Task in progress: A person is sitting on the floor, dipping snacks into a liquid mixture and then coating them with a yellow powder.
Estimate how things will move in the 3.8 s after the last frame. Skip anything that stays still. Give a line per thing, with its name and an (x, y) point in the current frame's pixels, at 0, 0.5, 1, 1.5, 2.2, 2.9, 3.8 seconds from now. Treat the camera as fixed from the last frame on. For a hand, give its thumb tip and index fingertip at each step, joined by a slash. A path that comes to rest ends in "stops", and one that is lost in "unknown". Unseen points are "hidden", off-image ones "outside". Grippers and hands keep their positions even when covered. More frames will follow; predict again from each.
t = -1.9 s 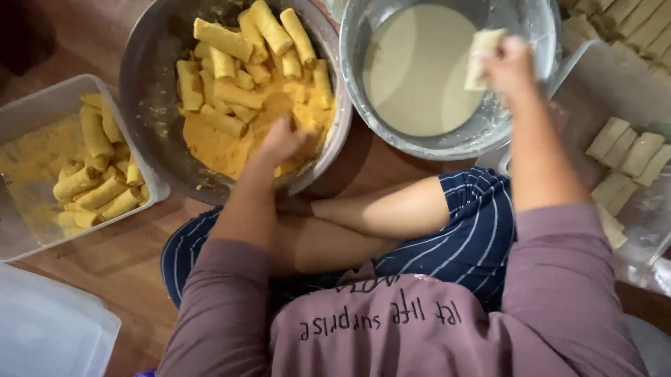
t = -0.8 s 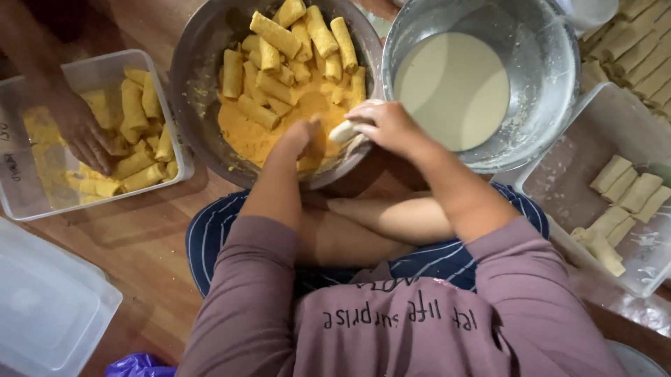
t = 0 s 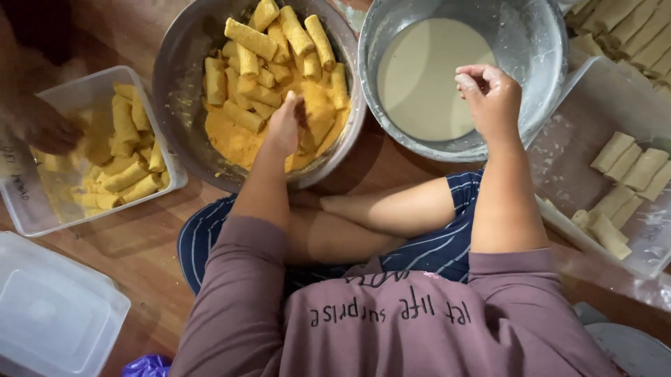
snack roll: (332, 132) (332, 132) (327, 127) (313, 118) (303, 128) (310, 126) (313, 98)
bunch of yellow coated rolls: (215, 82) (215, 82) (215, 82) (215, 82) (215, 82) (215, 82) (177, 70)
left hand: (290, 94)/(303, 101) (293, 130)/(273, 138) (321, 143)/(320, 117) (309, 119)/(323, 102) (282, 115)/(277, 134) (317, 121)/(307, 121) (174, 80)/(180, 73)
right hand: (461, 81)/(460, 75) (467, 79)/(465, 75) (462, 81)/(459, 77) (458, 86)/(456, 79) (447, 90)/(445, 81) (441, 95)/(438, 85) (441, 93)/(440, 90)

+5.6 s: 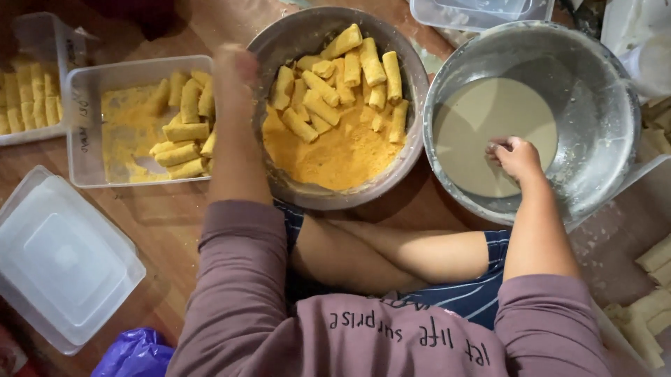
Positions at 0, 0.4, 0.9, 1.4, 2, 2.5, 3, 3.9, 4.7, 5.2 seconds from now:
bunch of yellow coated rolls: (320, 88) (319, 78) (286, 71) (158, 78) (174, 85) stops
bunch of yellow coated rolls: (301, 125) (301, 125) (301, 125) (301, 125) (317, 106) (278, 78) (132, 105) (126, 112) (126, 112) hidden
bunch of yellow coated rolls: (283, 88) (283, 88) (283, 88) (283, 88) (283, 88) (283, 88) (283, 88) (296, 63) (298, 42) (157, 99)
left hand: (250, 66)/(242, 74) (339, 85)/(299, 78) (295, 77)/(284, 64) (178, 69)/(175, 67) (330, 103)/(300, 99) (285, 88)/(274, 82) (151, 85)/(147, 97) (297, 78)/(287, 63) (304, 55)/(291, 48) (140, 89)/(155, 96)

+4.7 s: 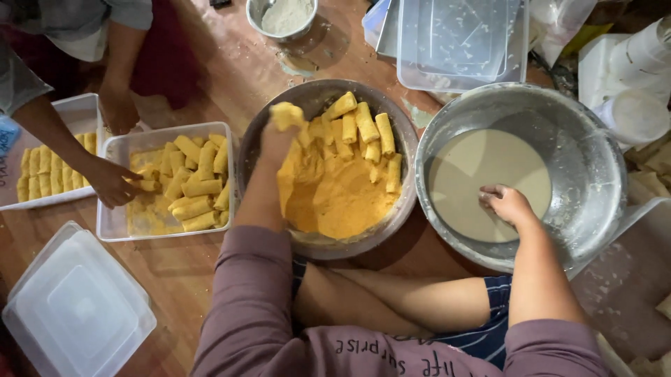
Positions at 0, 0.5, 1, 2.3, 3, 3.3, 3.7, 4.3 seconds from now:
bunch of yellow coated rolls: (288, 118) (163, 172) (164, 159) stops
pair of yellow coated rolls: hidden hidden hidden (314, 145) (318, 163) (317, 160) (213, 137) (175, 182)
left hand: (297, 125)/(287, 118) (151, 161)/(165, 165) (325, 139)/(311, 149) (316, 145)/(306, 147) (321, 160)/(311, 160) (318, 156)/(317, 153) (206, 132)/(213, 124) (211, 113)/(214, 110)

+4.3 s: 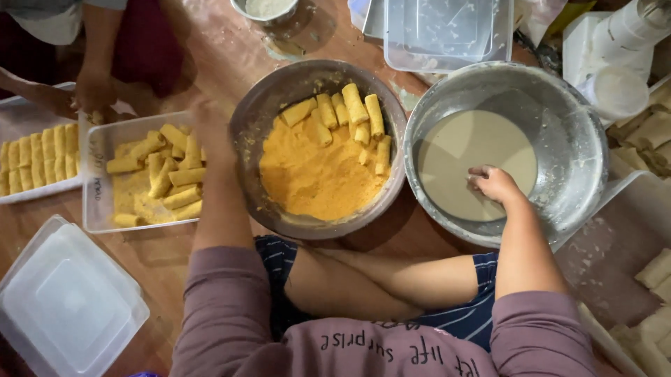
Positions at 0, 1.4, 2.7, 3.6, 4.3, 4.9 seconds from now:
bunch of yellow coated rolls: (301, 113) (308, 123) (157, 167) (159, 147) stops
bunch of yellow coated rolls: (328, 111) (328, 111) (328, 111) (342, 113) (336, 115) (340, 132)
left hand: (198, 109)/(201, 105) (307, 112)/(302, 121) (182, 115)/(182, 135) (354, 116)/(336, 107) (346, 116)/(327, 99) (353, 128)/(332, 120)

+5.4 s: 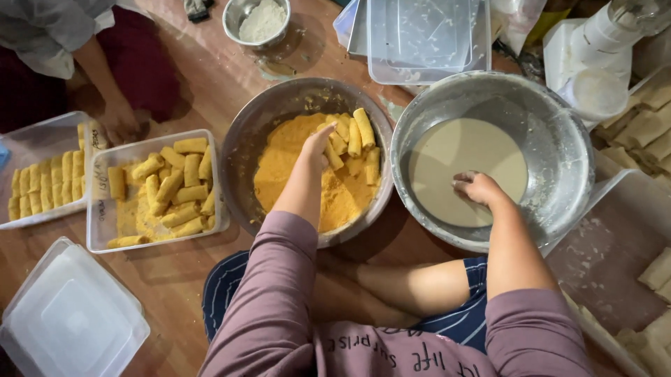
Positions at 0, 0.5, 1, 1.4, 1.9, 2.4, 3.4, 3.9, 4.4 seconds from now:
bunch of yellow coated rolls: (333, 145) (335, 150) (257, 119) (154, 186) (171, 164) (171, 164) (171, 164) (171, 164) hidden
bunch of yellow coated rolls: hidden hidden (342, 141) (342, 141) (342, 141) (341, 145) (312, 144) (225, 133) (163, 179)
left hand: (336, 122)/(327, 131) (337, 134)/(326, 133) (252, 121)/(255, 107) (129, 180)/(144, 177) (335, 127)/(311, 126) (355, 144)/(332, 132) (304, 139)/(312, 139) (213, 128)/(221, 120) (187, 139)/(182, 141)
right hand: (451, 186)/(455, 182) (455, 187)/(459, 183) (464, 182)/(463, 180) (467, 189)/(466, 185) (458, 186)/(463, 183) (454, 183)/(458, 178) (456, 178)/(461, 173) (460, 181)/(465, 177) (466, 189)/(468, 185)

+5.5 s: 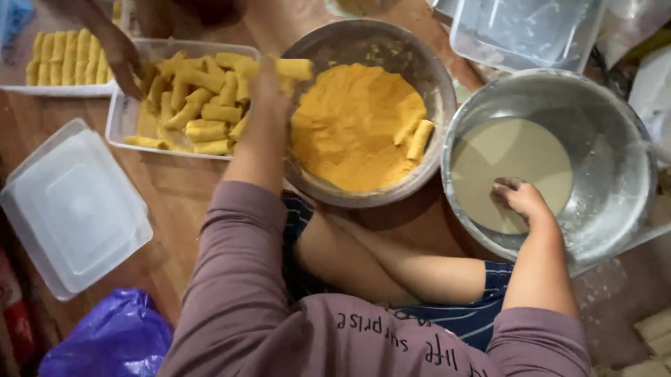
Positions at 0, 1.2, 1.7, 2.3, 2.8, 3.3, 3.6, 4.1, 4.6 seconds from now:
yellow coated roll: (287, 69) (201, 58) (201, 58) (201, 58) hidden hidden hidden hidden hidden
pair of yellow coated rolls: (415, 136) (413, 141) (413, 141) (211, 82) hidden hidden hidden hidden hidden
left hand: (266, 60)/(269, 59) (425, 143)/(413, 131) (419, 152)/(418, 129) (214, 78)/(219, 75) (248, 72)/(219, 56) (313, 112)/(315, 106) (347, 109)/(343, 102) (341, 121)/(337, 111) (342, 128)/(343, 117)
right hand: (498, 187)/(497, 184) (493, 183)/(496, 180) (494, 180)/(499, 177) (502, 186)/(501, 183) (554, 172)/(566, 158) outside outside outside outside

